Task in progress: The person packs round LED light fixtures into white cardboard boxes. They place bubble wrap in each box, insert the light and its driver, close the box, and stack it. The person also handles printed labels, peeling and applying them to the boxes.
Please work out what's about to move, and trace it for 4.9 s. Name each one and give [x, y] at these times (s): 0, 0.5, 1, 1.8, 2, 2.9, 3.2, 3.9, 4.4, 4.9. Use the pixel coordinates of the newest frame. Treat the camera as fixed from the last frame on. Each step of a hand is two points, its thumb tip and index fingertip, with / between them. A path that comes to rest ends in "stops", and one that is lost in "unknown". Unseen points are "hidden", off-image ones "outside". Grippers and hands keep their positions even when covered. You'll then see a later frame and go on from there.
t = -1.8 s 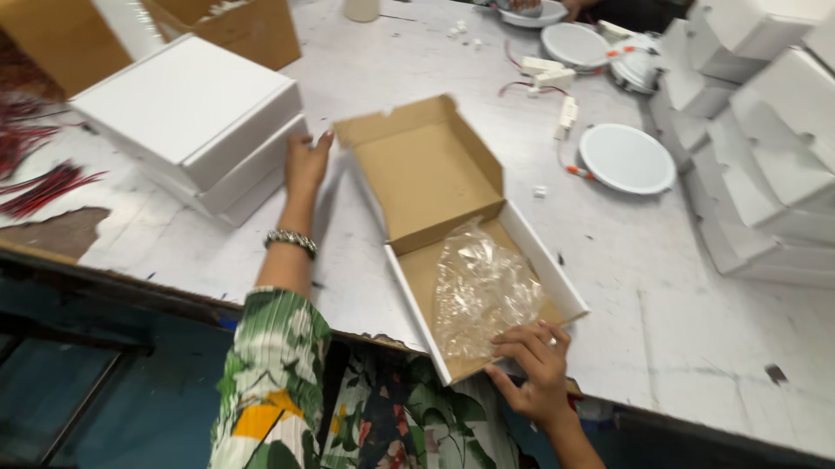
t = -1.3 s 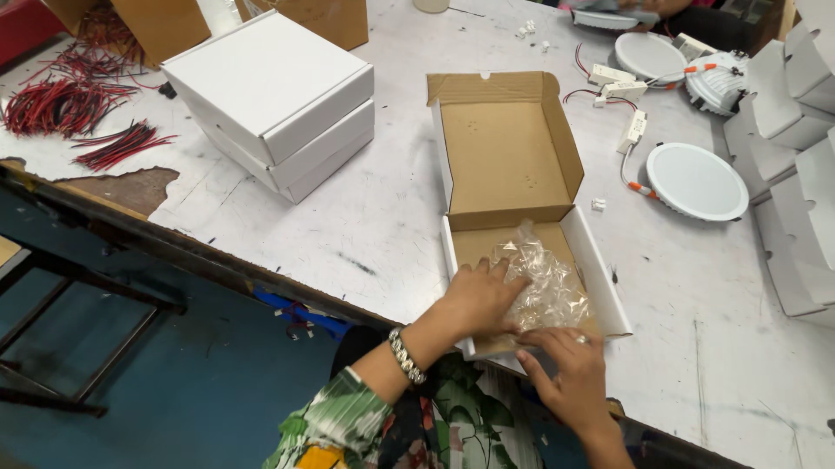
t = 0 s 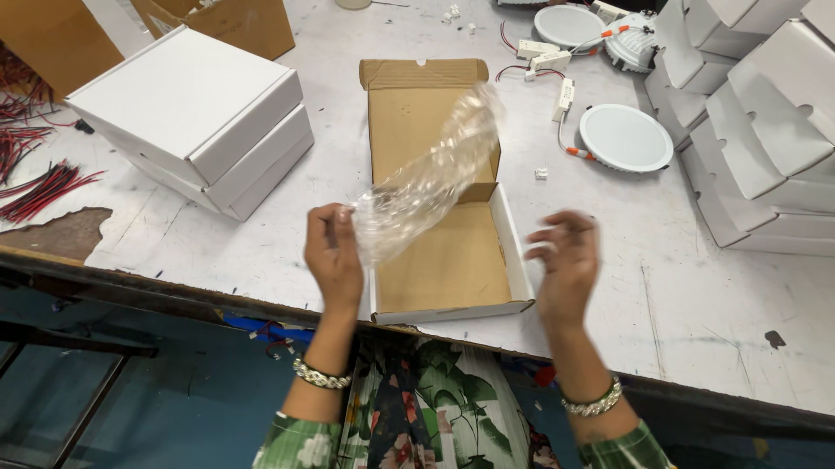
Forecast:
clear plastic bag: [424, 182] [455, 230] [451, 240] [442, 239] [449, 224] [442, 223] [432, 227] [438, 227] [438, 218] [438, 215]
left hand: [352, 215]/[359, 216] [414, 239]/[426, 245] [400, 231]/[409, 232] [415, 242]/[421, 243] [447, 256]/[457, 254] [390, 232]/[394, 230] [353, 208]/[348, 217] [498, 292]/[471, 252] [481, 282]/[462, 260] [471, 276]/[458, 258]
right hand: [552, 233]/[554, 216] [479, 267]/[479, 256] [507, 246]/[505, 235] [540, 287]/[562, 269] [478, 307]/[464, 294] [434, 289]/[472, 204] [476, 297]/[496, 228] [491, 310]/[488, 287] [667, 160]/[657, 164] [648, 160]/[652, 174]

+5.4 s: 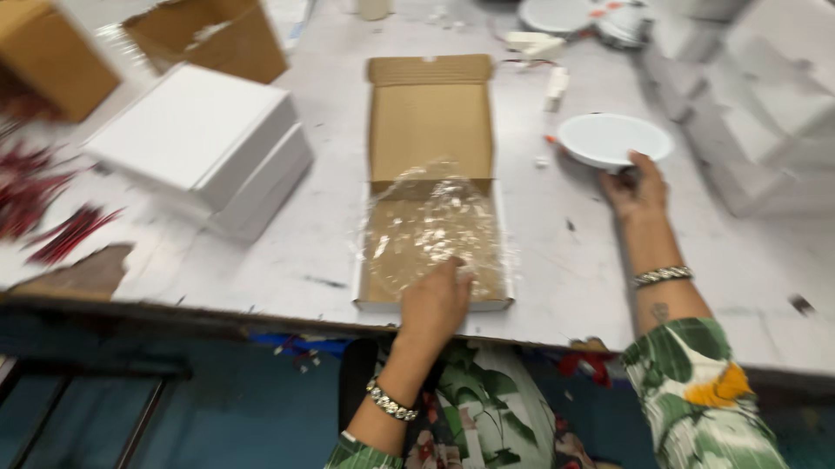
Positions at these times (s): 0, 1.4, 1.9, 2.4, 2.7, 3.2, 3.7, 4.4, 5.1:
clear plastic bag: [433, 232] [413, 184] [438, 148] [444, 212] [431, 252] [482, 279] [535, 246] [673, 294] [670, 340]
round white LED light: [613, 141] [514, 317] [500, 297] [507, 292] [582, 259] [534, 268] [499, 261] [638, 290] [650, 365]
white LED driver with wires: [556, 86] hidden hidden hidden hidden hidden hidden [491, 233] hidden
left hand: [470, 278]/[459, 266] [456, 217]/[454, 196] [490, 242]/[489, 232] [510, 284]/[515, 266] [512, 290]/[508, 277] [500, 274]/[507, 260] [534, 281]/[561, 277] [467, 253]/[488, 244] [547, 254]/[549, 250]
right hand: [631, 158]/[631, 158] [555, 341]/[550, 318] [526, 328]/[529, 302] [517, 340]/[525, 308] [557, 320]/[568, 293] [525, 320]/[531, 294] [533, 318]/[533, 292] [607, 291]/[583, 264] [615, 309]/[607, 280]

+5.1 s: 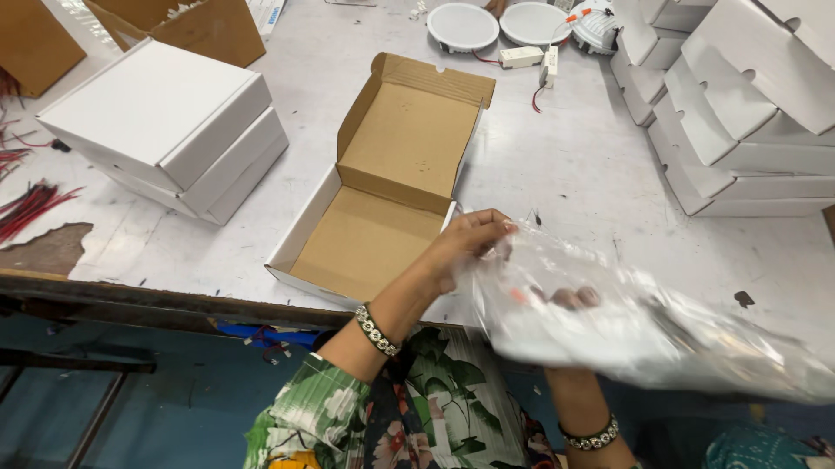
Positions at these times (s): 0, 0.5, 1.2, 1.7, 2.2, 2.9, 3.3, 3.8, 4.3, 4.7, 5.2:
white cardboard box: [391, 189] [391, 189] [367, 198] [373, 197] [382, 190] [382, 190] [382, 190] [382, 190] [382, 190] [380, 193] [379, 204]
clear plastic bag: [626, 319] [632, 301] [357, 235] [364, 248] [365, 239] [365, 247] [347, 256] [360, 255] [376, 255] [364, 256] [373, 272]
round white LED light: [600, 332] [646, 311] [372, 231] [361, 255] [362, 251] [362, 258] [347, 255] [366, 259] [373, 254] [362, 257] [381, 277]
white LED driver with wires: hidden hidden [512, 229] [504, 217] [499, 214] [441, 161] [365, 201] [378, 200] [378, 200] [378, 200] [388, 210]
left hand: [513, 242]/[516, 238] [536, 246]/[533, 238] [361, 315]/[351, 294] [378, 318]/[367, 302] [428, 254]/[451, 221] [428, 276]/[430, 258] [407, 298]/[416, 253] [342, 238]/[336, 216] [351, 250]/[336, 218] [386, 257]/[379, 230] [414, 243]/[405, 196]
right hand: [577, 292]/[570, 267] [601, 263]/[619, 239] [401, 251]/[385, 230] [434, 268]/[423, 249] [529, 199]/[534, 197] [437, 177]/[451, 135] [379, 209]/[359, 188] [435, 262]/[432, 255] [422, 252]/[429, 247] [419, 338]/[427, 307] [442, 309]/[459, 298]

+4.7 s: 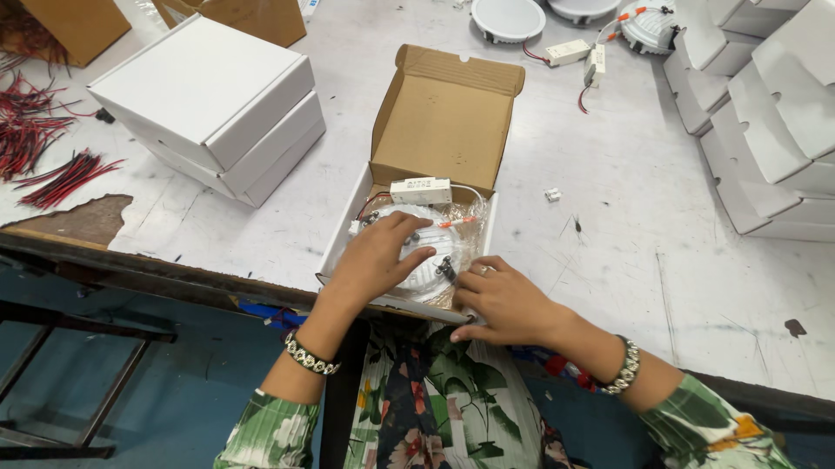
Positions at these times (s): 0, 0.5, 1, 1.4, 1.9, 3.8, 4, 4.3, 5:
white cardboard box: [428, 185] [424, 196] [439, 199] [439, 199] [447, 252] [432, 255] [457, 245] [459, 246] [453, 254]
clear plastic bag: [415, 254] [421, 270] [444, 275] [437, 272] [437, 272] hidden hidden hidden hidden
round white LED light: [407, 251] [423, 273] [439, 277] [433, 273] [433, 273] hidden hidden hidden hidden
white LED driver with wires: [420, 191] [432, 202] [439, 209] [429, 207] hidden hidden hidden hidden hidden
left hand: [427, 251]/[422, 223] [456, 238]/[450, 189] [461, 262]/[466, 210] [341, 156]/[344, 145] [339, 188]/[354, 180] [366, 340]/[361, 322] [370, 338]/[361, 315] [371, 343]/[354, 271] [380, 330]/[385, 292]
right hand: [454, 338]/[464, 306] [480, 310]/[499, 301] [472, 270]/[483, 217] [542, 143]/[528, 149] [579, 156]/[540, 150] unknown

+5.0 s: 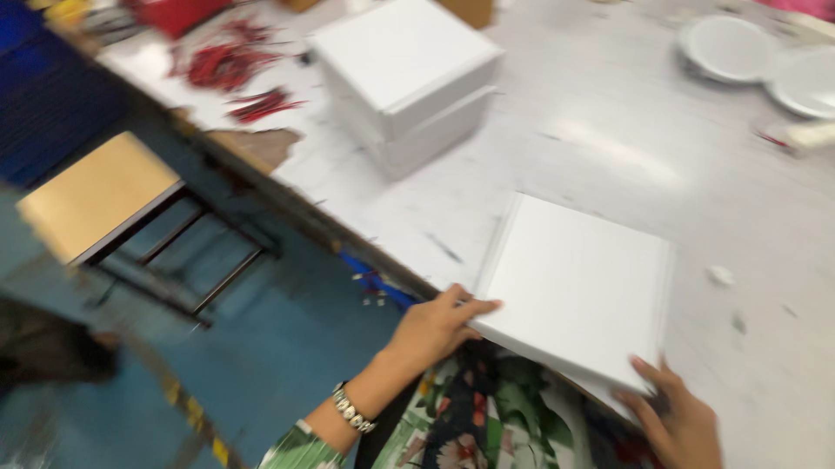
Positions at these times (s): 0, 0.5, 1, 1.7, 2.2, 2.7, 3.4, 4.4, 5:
white cardboard box: [577, 289] [540, 327] [527, 328] [832, 240] outside outside outside outside outside
white cardboard box: [406, 59] [406, 59] [406, 59] [406, 59] [406, 59] [396, 38] [442, 92] [455, 209] [473, 229]
left hand: [478, 336]/[497, 302] [456, 292]/[417, 245] [476, 361]/[449, 325] [538, 394]/[523, 340] [467, 253]/[468, 240] [396, 133]/[387, 100] [438, 191]/[422, 182] [394, 180]/[376, 165] [403, 190]/[401, 191]
right hand: [624, 395]/[637, 364] [607, 443]/[656, 409] [532, 420]/[551, 378] [777, 303]/[831, 261] [681, 370]/[698, 327] [631, 398]/[646, 378] outside [593, 340]/[591, 326] outside

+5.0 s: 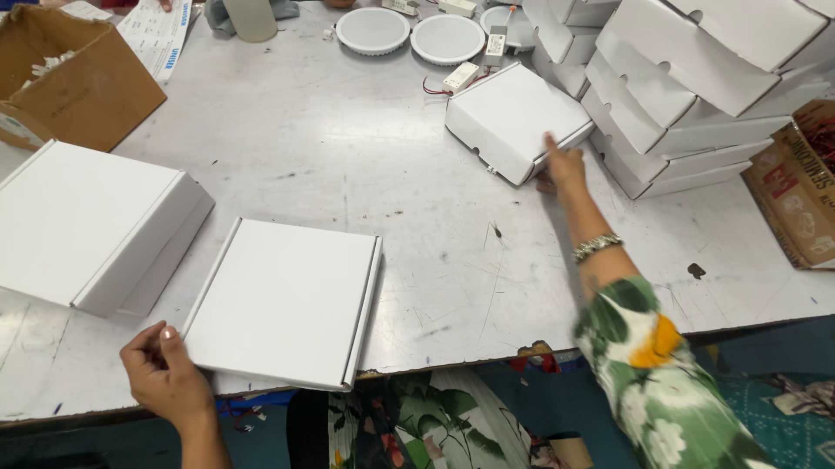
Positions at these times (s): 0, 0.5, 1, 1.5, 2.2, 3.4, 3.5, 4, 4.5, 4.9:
white cardboard box: [518, 120] [508, 113] [488, 178] [517, 191] [470, 221] hidden hidden hidden hidden hidden
left hand: [167, 332]/[169, 332] [170, 335]/[180, 333] [163, 330]/[164, 330] [484, 318]/[436, 271] [444, 286]/[450, 278] [470, 281]/[465, 280] [470, 278]/[466, 278] [467, 288]/[465, 285] [403, 419]/[403, 415] [227, 364]/[158, 360]
right hand: [546, 132]/[566, 147] [531, 139]/[532, 153] [552, 192]/[556, 191] [582, 192]/[584, 181] [521, 238]/[526, 229] outside outside [466, 240]/[456, 233] [484, 283]/[482, 261] [379, 394]/[369, 342]

